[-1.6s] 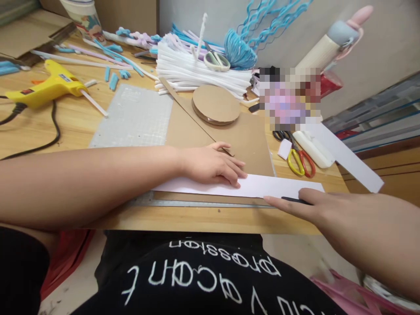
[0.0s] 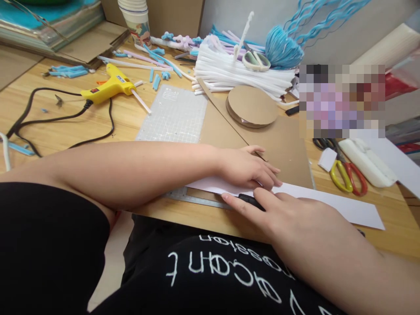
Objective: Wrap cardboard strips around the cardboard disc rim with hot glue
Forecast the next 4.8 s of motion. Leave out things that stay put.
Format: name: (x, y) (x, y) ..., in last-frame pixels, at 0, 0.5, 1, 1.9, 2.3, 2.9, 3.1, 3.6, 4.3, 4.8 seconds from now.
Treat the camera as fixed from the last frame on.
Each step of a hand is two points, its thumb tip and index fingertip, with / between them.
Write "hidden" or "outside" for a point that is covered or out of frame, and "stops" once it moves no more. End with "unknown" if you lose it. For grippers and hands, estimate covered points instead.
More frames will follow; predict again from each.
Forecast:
black utility knife: (250, 201) (301, 214) (400, 234) (315, 164) (315, 164) (315, 164) (315, 164) (315, 164) (319, 156) hidden
long white paper strip: (285, 192) (260, 192) (244, 188) (231, 182) (239, 167) stops
narrow cardboard strip: hidden hidden hidden (244, 200) (244, 200) (247, 211) (247, 212) (256, 215) (261, 215) (267, 223)
left hand: (263, 192)/(266, 202) (262, 190)/(269, 199) (261, 186)/(269, 195) (204, 188)/(211, 173) (207, 170)/(209, 161) (208, 203)/(205, 194) (206, 203)/(200, 193) (188, 199)/(195, 195) (199, 200)/(202, 196) (209, 197)/(205, 200)
right hand: (279, 219)/(227, 194) (337, 229)/(275, 207) outside/(360, 224) (286, 216)/(281, 212) (272, 214)/(273, 209) (264, 218)/(271, 220) (264, 222)/(271, 225) (304, 199)/(296, 194) (320, 165)/(311, 152) unknown

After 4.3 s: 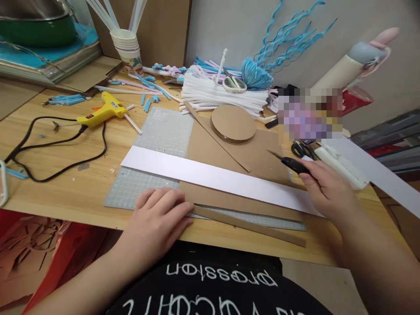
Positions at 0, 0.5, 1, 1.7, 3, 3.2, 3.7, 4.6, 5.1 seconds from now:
black utility knife: (295, 165) hidden hidden (206, 206) (206, 207) (205, 205) (210, 209) (283, 182) (292, 171)
narrow cardboard strip: (244, 225) (249, 232) (251, 234) (211, 217) (212, 219) (212, 219) (213, 221) (232, 211) (235, 219)
left hand: (187, 213)/(191, 209) (196, 210)/(194, 213) (190, 217)/(193, 212) (174, 222)/(184, 211) (174, 221)/(185, 214) (175, 221)/(184, 212) (175, 222)/(185, 212) (182, 215)/(181, 214) (189, 235)/(186, 226)

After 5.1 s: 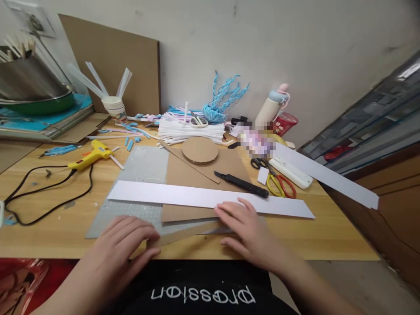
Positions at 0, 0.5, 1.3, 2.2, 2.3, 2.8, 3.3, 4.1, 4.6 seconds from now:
black utility knife: (243, 184) (243, 184) (252, 171) (263, 161) (257, 164) (251, 163) stops
long white paper strip: (209, 198) (209, 198) (201, 217) (192, 223) (195, 224) (290, 157) (319, 161) (319, 171) (319, 171)
narrow cardboard strip: (200, 229) (199, 177) stops
brown cardboard sheet: (205, 178) (205, 178) (205, 178) (205, 178) (205, 178) (205, 178) (205, 178) (201, 183) (187, 189)
left hand: (158, 247)/(156, 240) (136, 176)/(134, 173) (173, 222)/(174, 218) (160, 233)/(162, 229) (164, 234)/(165, 230) (184, 198)/(197, 181) (176, 209)/(184, 194) (164, 221)/(161, 194) (144, 191)/(144, 179)
right hand: (222, 232)/(213, 211) (231, 192)/(217, 184) (251, 179)/(248, 175) (259, 168)/(258, 163) (255, 169)/(256, 161) (295, 174)/(287, 160) (288, 148)/(289, 143) (241, 213)/(243, 192) (221, 198)/(221, 182)

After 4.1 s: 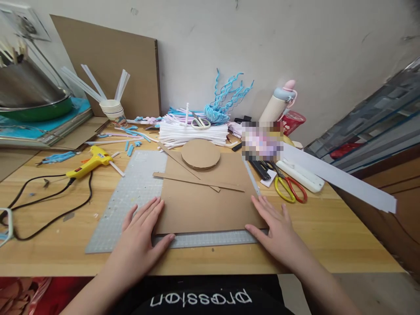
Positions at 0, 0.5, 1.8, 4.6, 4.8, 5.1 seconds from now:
narrow cardboard strip: (188, 170) (188, 170) (217, 194) hidden hidden hidden
brown cardboard sheet: (206, 190) (191, 196) (196, 197) stops
red and yellow scissors: (283, 181) (283, 181) (283, 181) (196, 206) stops
left hand: (168, 232)/(165, 203) (147, 200)/(146, 187) (200, 188)/(195, 191) unknown
right hand: (249, 221)/(250, 198) (228, 205)/(226, 188) (243, 188)/(235, 187) (182, 191)/(186, 216) unknown

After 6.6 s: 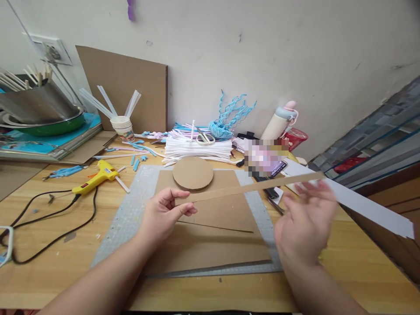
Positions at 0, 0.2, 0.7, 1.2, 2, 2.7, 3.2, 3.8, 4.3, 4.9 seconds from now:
narrow cardboard strip: (246, 188) (215, 201) (244, 186) (270, 211) (270, 211) (270, 211) (257, 206) (255, 199) (250, 226) (252, 225)
narrow cardboard strip: (207, 226) (207, 226) (207, 226) (205, 231) (256, 186) (244, 192) (240, 179) stops
layered cardboard disc: (193, 173) (193, 173) (193, 173) (193, 173) (198, 175) (200, 226) (198, 230) (200, 230) (200, 235) (200, 235)
left hand: (198, 205)/(186, 197) (202, 211)/(192, 205) (195, 187)/(193, 176) (196, 229)/(193, 227) (198, 190)/(200, 178) (185, 214)/(191, 214) (176, 223)/(191, 225) (196, 240)/(197, 225) (200, 241)/(199, 224) (192, 237)/(198, 226)
right hand: (285, 196)/(309, 178) (230, 209)/(237, 188) (237, 192)/(236, 184) (214, 227)/(206, 212) (250, 185)/(245, 178) (241, 201)/(226, 187) (230, 189)/(231, 181) (244, 197)/(232, 193) (233, 238)/(214, 231) (233, 234)/(214, 232)

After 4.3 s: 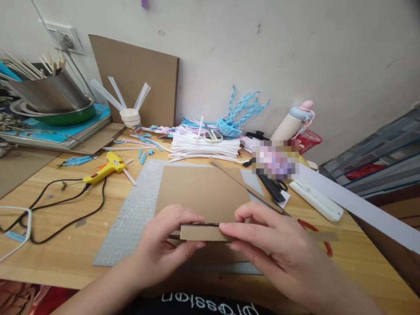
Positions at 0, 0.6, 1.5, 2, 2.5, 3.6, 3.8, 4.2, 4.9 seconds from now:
narrow cardboard strip: (259, 234) (263, 235) (282, 243) (244, 207) stops
narrow cardboard strip: (249, 188) (249, 188) (249, 188) (249, 188) (239, 181) (270, 243) hidden hidden hidden
layered cardboard disc: (205, 234) (205, 235) (206, 234) (202, 232) (202, 231) (201, 240) (201, 240) (200, 246) (198, 259)
left hand: (204, 240)/(204, 224) (197, 236)/(203, 226) (193, 228)/(198, 223) (193, 237)/(199, 222) (195, 237)/(198, 221) (192, 238)/(193, 214) (191, 244)/(196, 218) (196, 250)/(193, 232) (205, 267)/(201, 245)
right hand: (238, 240)/(219, 232) (238, 237)/(220, 234) (253, 246)/(217, 227) (220, 198)/(218, 192) (226, 177)/(228, 171) (260, 245)/(227, 232) (268, 242)/(223, 232) (241, 256)/(214, 239) (231, 260)/(215, 242)

